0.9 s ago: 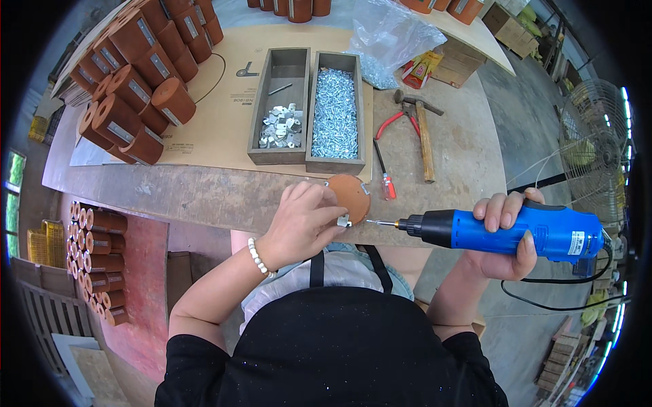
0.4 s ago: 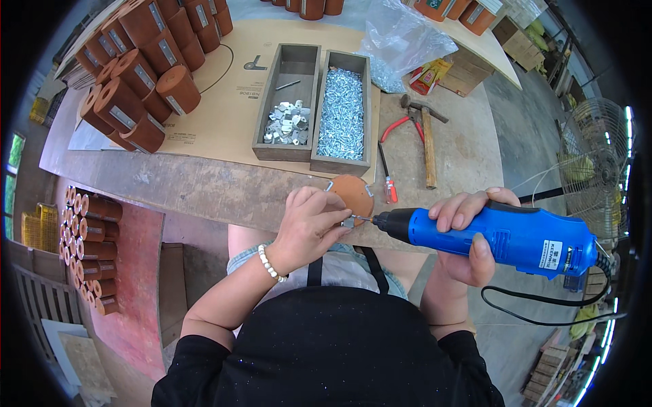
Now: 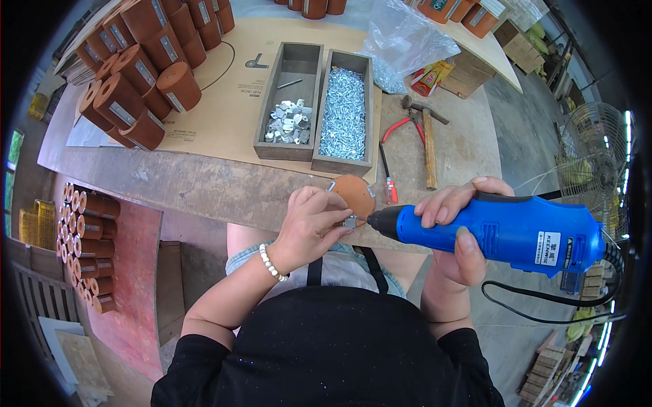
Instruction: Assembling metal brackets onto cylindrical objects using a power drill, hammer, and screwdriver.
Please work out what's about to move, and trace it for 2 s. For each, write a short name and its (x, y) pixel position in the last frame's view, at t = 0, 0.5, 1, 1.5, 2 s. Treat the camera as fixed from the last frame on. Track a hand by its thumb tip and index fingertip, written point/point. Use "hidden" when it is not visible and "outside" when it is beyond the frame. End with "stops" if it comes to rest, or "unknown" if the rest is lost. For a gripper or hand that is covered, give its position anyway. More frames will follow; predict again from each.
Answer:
blue electric screwdriver: (494, 231) (494, 226) (490, 208) (488, 210) (480, 204)
right hand: (465, 236)/(485, 168) (421, 233)/(454, 161) (395, 223)/(420, 161) (401, 223)/(425, 164) (392, 223)/(416, 167)

